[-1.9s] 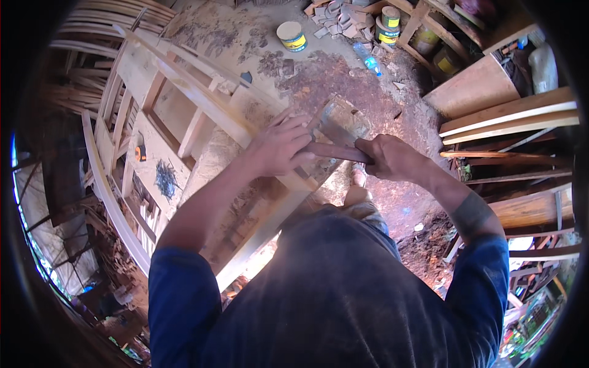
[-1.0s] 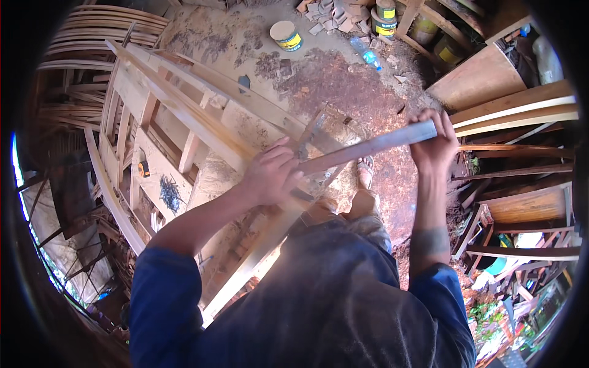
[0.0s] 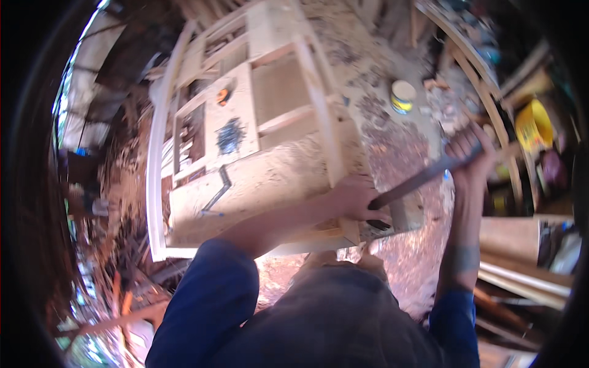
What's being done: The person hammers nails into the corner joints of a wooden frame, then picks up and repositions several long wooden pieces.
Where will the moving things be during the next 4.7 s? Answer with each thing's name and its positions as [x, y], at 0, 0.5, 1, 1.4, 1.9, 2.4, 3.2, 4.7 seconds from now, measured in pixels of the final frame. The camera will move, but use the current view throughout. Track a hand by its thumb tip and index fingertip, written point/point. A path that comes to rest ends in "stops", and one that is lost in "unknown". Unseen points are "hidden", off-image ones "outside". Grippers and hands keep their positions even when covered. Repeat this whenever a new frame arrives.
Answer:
claw hammer with wooden handle: [419, 179] [394, 256] [393, 298] [392, 294] [398, 269] [409, 265] [448, 236] [403, 268]
left hand: [380, 216]/[374, 199] [342, 231]/[352, 225] [236, 159]/[236, 153] [227, 157]/[227, 152] [365, 216]/[362, 213] [355, 225]/[351, 224] [354, 228]/[351, 227] [320, 249]/[308, 237]
right hand: [474, 124]/[476, 143] [390, 276]/[398, 259] [374, 301]/[376, 306] [375, 302]/[377, 307] [390, 285]/[389, 279] [402, 266]/[401, 264] [442, 232]/[434, 239] [447, 244]/[439, 248]

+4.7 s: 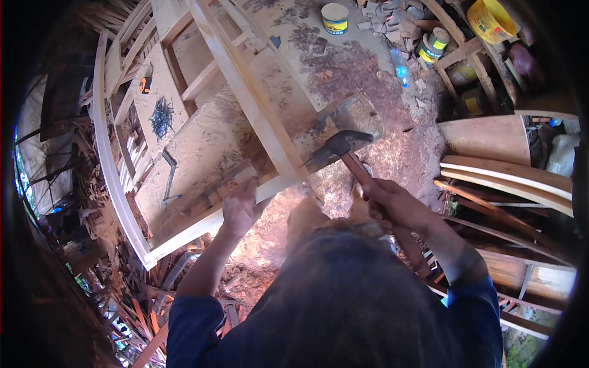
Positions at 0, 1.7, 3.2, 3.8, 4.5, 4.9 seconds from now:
claw hammer with wooden handle: [373, 189] [441, 175] [282, 272] [283, 259] [294, 284] [289, 261]
long tan wooden frame rail: [241, 83] [241, 83] [209, 49] [230, 55] [222, 52] [222, 49]
left hand: [274, 193]/[257, 184] [272, 198]/[260, 186] [287, 116]/[281, 112] [297, 112]/[289, 105] [289, 104]/[282, 96] [284, 95]/[279, 89]
right hand: [418, 149]/[410, 157] [434, 170]/[427, 175] [301, 270]/[290, 267] [300, 261]/[293, 255] [309, 289]/[302, 282] [299, 254]/[294, 253]

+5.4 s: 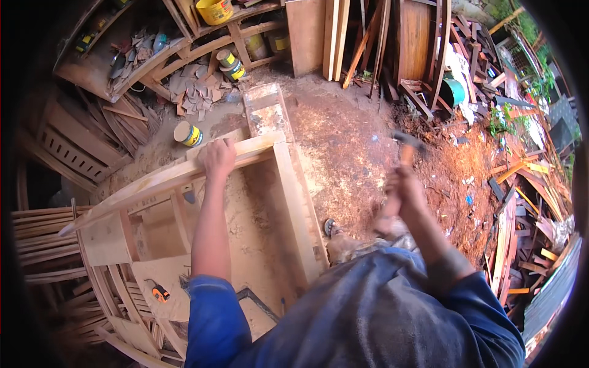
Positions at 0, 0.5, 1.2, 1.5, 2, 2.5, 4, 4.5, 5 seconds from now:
claw hammer with wooden handle: [399, 179] [426, 177] [344, 177] [325, 191] [328, 187] [333, 184] hidden [424, 286] [412, 334]
short mitred wooden crosspiece: [302, 235] [302, 235] [302, 235] [302, 235] [302, 235] [302, 235] [326, 332] [333, 354] [327, 345]
long tan wooden frame rail: [166, 177] [166, 177] [167, 177] [170, 175] [169, 174] [160, 181] [155, 264] stops
left hand: [226, 139]/[221, 150] [227, 138]/[222, 148] [230, 138]/[224, 148] [232, 136]/[228, 146] [232, 134]/[226, 145] [222, 138]/[215, 147] [333, 342]/[314, 345] [345, 367]/[323, 358] [340, 354]/[323, 344]
right hand: [399, 162]/[396, 171] [427, 160]/[417, 164] [338, 165]/[336, 175] [321, 181]/[319, 192] [321, 170]/[320, 182] [324, 169]/[328, 182] [436, 211]/[440, 216] [421, 283]/[422, 288] [408, 327]/[408, 331]

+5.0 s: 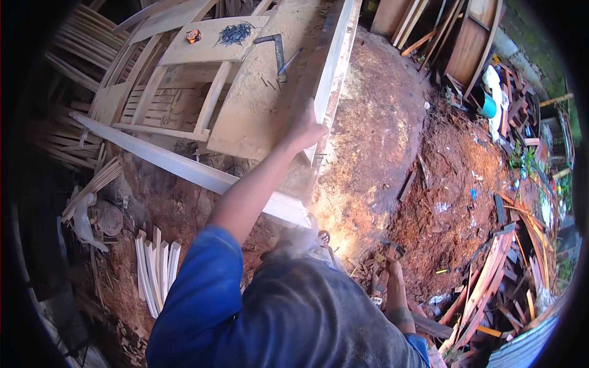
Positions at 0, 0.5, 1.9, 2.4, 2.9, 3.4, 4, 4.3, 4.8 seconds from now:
claw hammer with wooden handle: [387, 267] [354, 292] [347, 267] [348, 344] [320, 264] [338, 284] [332, 277] [343, 251] [354, 203]
long pale wooden frame rail: [189, 170] [189, 170] [230, 174] [225, 170] [222, 168] [201, 142] [204, 131] [211, 123] [221, 128]
short mitred wooden crosspiece: [331, 60] [330, 76] stops
left hand: [324, 126]/[314, 99] [331, 133]/[320, 105] [253, 186]/[272, 177] [256, 186]/[275, 175] [258, 187]/[276, 175] [216, 162]/[255, 148] [220, 148]/[257, 134] [274, 162]/[305, 158] [277, 162]/[306, 164]
right hand: [385, 254]/[384, 257] [356, 283]/[352, 284] [327, 272]/[329, 275] [333, 323]/[341, 312] [312, 263]/[316, 267] [337, 279]/[331, 281] [331, 272]/[326, 276] [344, 248]/[337, 254] [352, 202]/[344, 211]

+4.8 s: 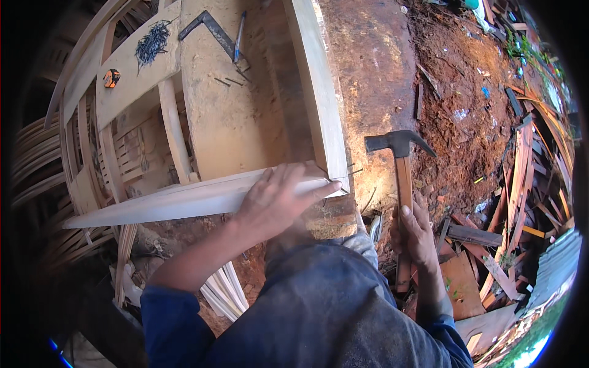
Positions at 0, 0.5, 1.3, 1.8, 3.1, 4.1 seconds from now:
claw hammer with wooden handle: [405, 202] [402, 204] [389, 209] [386, 211] [393, 214] [381, 245]
left hand: [297, 195]/[335, 185] [298, 197]/[338, 187] [298, 193]/[339, 189] [309, 196]/[343, 189] [297, 195]/[340, 189] [291, 195]/[339, 187]
right hand: [404, 205]/[395, 213] [403, 206]/[392, 216] [390, 212]/[380, 224] [384, 217]/[379, 228] [392, 218]/[381, 226] [377, 248]/[367, 254]

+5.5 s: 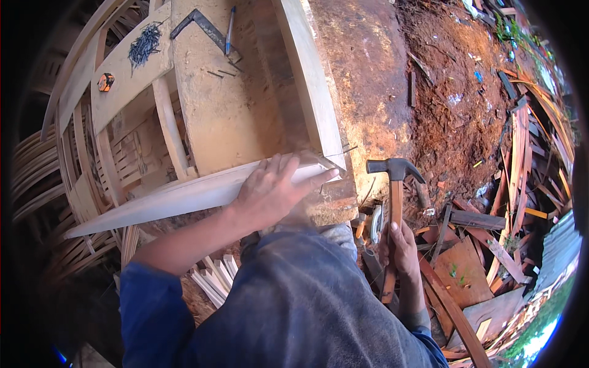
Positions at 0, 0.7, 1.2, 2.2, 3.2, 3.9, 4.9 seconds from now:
claw hammer with wooden handle: [395, 221] [399, 196] [407, 207] [396, 185] [401, 195] [490, 181] [470, 186]
long pale wooden frame rail: [202, 196] [201, 193] [200, 193] [198, 191] [207, 185] [201, 188] [197, 196]
left hand: [292, 183]/[333, 171] [292, 178]/[337, 168] [288, 179]/[334, 161] [287, 180]/[332, 164] [290, 179]/[328, 163] [287, 181]/[328, 163] [250, 185]/[256, 155]
right hand: [395, 221]/[386, 232] [400, 202]/[389, 211] [408, 214]/[398, 223] [400, 186]/[389, 201] [400, 203]/[397, 215] [495, 176]/[483, 183] [465, 185]/[454, 194]

